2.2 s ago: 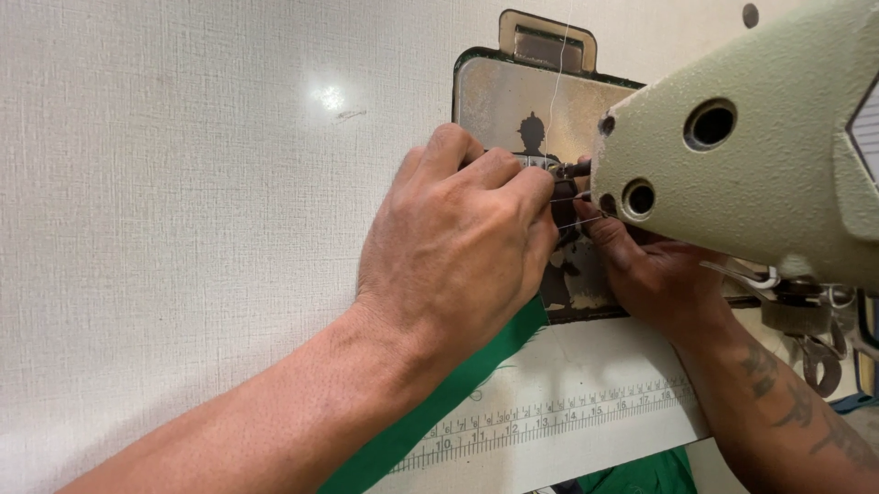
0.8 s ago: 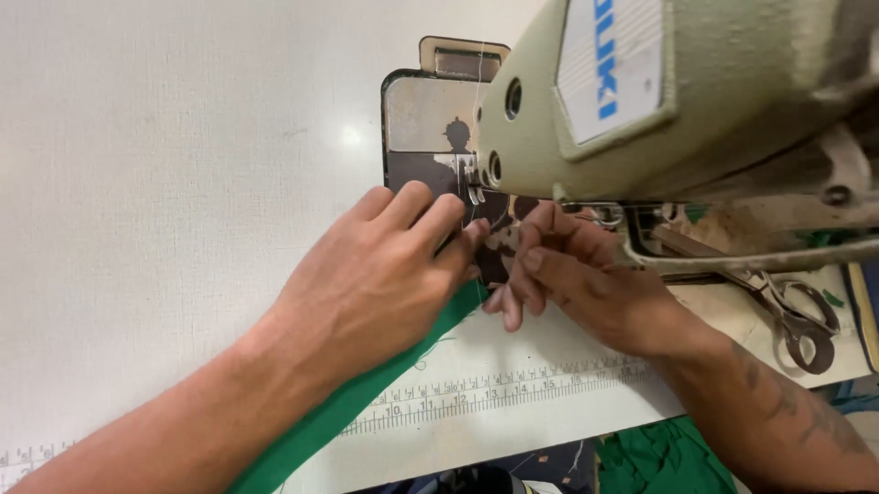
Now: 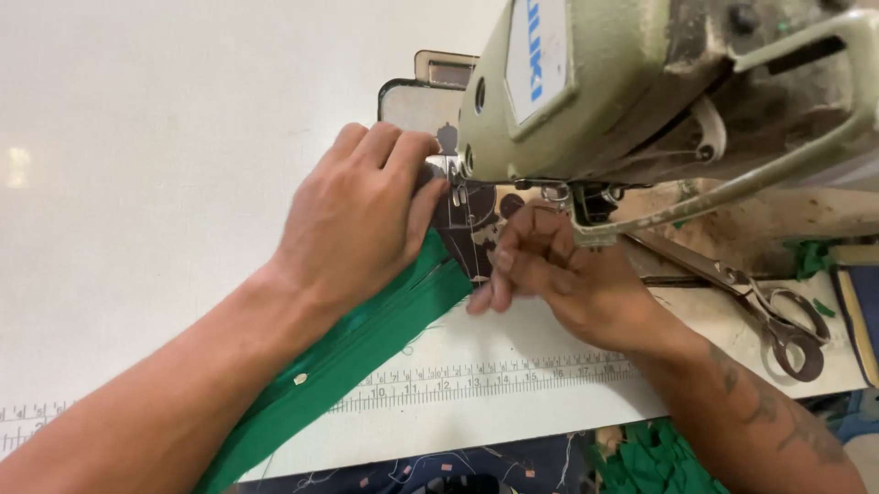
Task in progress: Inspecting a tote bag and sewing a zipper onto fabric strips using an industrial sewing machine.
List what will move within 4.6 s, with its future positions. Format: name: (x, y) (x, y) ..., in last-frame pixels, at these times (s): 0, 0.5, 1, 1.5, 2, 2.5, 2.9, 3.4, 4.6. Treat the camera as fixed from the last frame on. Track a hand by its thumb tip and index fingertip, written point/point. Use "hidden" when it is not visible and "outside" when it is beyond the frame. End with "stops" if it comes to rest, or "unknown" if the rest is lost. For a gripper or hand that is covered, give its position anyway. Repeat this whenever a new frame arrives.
green zipper with fabric strips: (324, 368) (324, 368) (431, 278) (435, 285) (439, 297) (456, 447) (453, 359) (461, 356) (460, 362)
left hand: (435, 184)/(433, 176) (422, 279)/(440, 247) (413, 303)/(441, 277) (429, 306)/(433, 277) (427, 305)/(455, 273) (468, 277)/(440, 235) (447, 243)/(437, 226) (434, 241)/(446, 233) (439, 274)/(460, 235)
right hand: (500, 264)/(508, 294) (629, 187)/(637, 198) (471, 273)/(472, 243) (479, 271)/(480, 270) (487, 280)/(475, 294) (541, 209)/(504, 189) (468, 301)/(463, 262) (477, 299)/(467, 258) (460, 289)/(470, 230)

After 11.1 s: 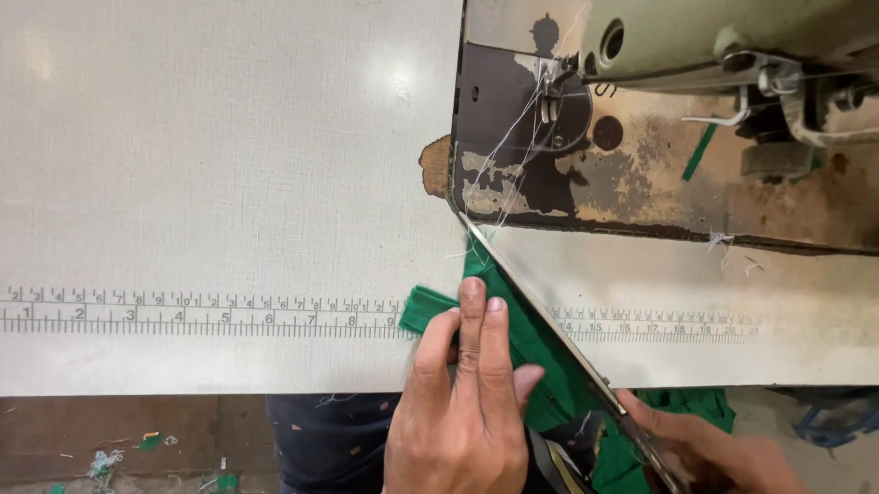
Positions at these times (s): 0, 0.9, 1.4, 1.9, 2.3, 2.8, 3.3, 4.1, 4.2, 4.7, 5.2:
green zipper with fabric strips: (547, 377) (212, 165) (431, 93) (454, 136) (455, 140) stops
large metal scissors: (602, 388) (825, 223) stops
left hand: (546, 360)/(494, 305) (358, 271)/(396, 249) (414, 270)/(470, 263) (435, 264)/(463, 241) (484, 335)/(484, 288) (499, 296)/(476, 292) (500, 289)/(469, 293) (453, 331)/(481, 297) (453, 332)/(484, 294) (449, 336)/(483, 294) (480, 337)/(486, 295)
right hand: (658, 474)/(624, 402) (648, 190)/(680, 114) (624, 110)/(687, 97) (479, 339)/(493, 311) (511, 301)/(517, 303) (525, 309)/(540, 292) (499, 338)/(508, 308) (488, 347)/(490, 306) (490, 348)/(491, 307) (489, 344)/(495, 309) (487, 365)/(498, 313)

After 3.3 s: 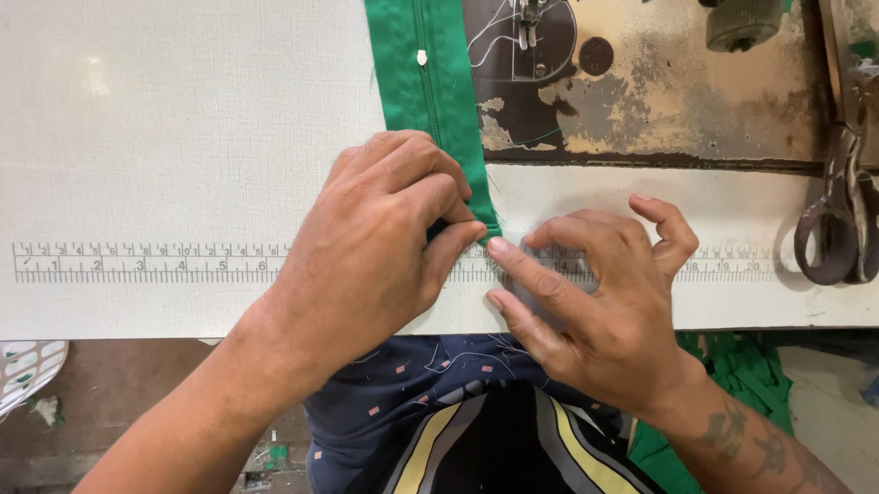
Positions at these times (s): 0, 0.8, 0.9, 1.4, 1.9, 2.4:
green zipper with fabric strips: (424, 69) (421, 75) (423, 72) (427, 80) (427, 73) outside
left hand: (484, 228)/(450, 231) (433, 268)/(459, 232) (434, 269)/(464, 231) (428, 272)/(464, 231) (461, 273)/(466, 231) (484, 165)/(505, 101)
right hand: (489, 281)/(493, 246) (476, 289)/(478, 248) (479, 289)/(479, 249) (481, 287)/(483, 251) (478, 308)/(483, 253) (510, 210)/(517, 126)

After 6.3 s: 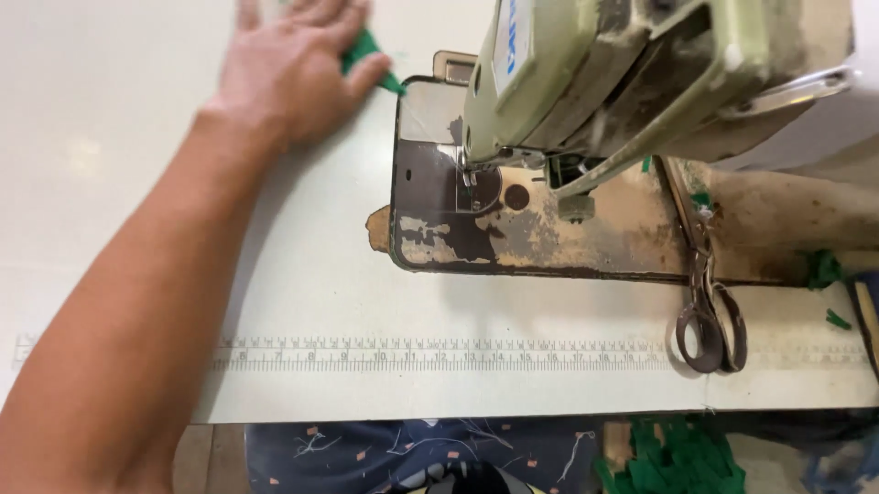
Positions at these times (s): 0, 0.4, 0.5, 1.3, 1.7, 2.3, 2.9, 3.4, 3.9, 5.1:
green zipper with fabric strips: (363, 52) (202, 170) (185, 184) (226, 198) (227, 193) (229, 233) (224, 252) (295, 303) (297, 310) (245, 372)
large metal scissors: (700, 261) (700, 261) (700, 261) (568, 428) (543, 397) (610, 434) (551, 415) (515, 408) (514, 413) hidden
left hand: (381, 47)/outside (342, 245)/(283, 161) (333, 259)/(278, 181) (352, 317)/(354, 283) (352, 317)/(354, 279) (362, 359)/(357, 319) (372, 393)/(367, 336) (390, 360)/(267, 282) (392, 361)/(262, 285) (311, 370)/(129, 295)

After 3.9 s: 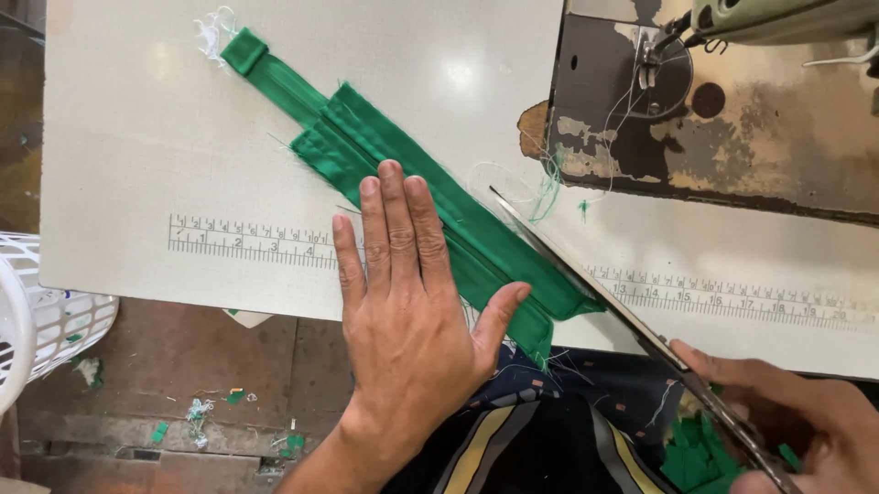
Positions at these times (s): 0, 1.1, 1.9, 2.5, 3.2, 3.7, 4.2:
green zipper with fabric strips: (442, 217) (396, 276) (434, 300) (425, 298) (421, 285) (364, 223) (436, 258)
large metal scissors: (666, 354) hidden (571, 342) (556, 333) (581, 285) hidden hidden
left hand: (534, 283)/(413, 184) (454, 283)/(290, 180) (505, 324)/(332, 214) (501, 328)/(328, 218) (483, 311)/(316, 200) (494, 298)/(370, 179) (551, 340)/(409, 209)

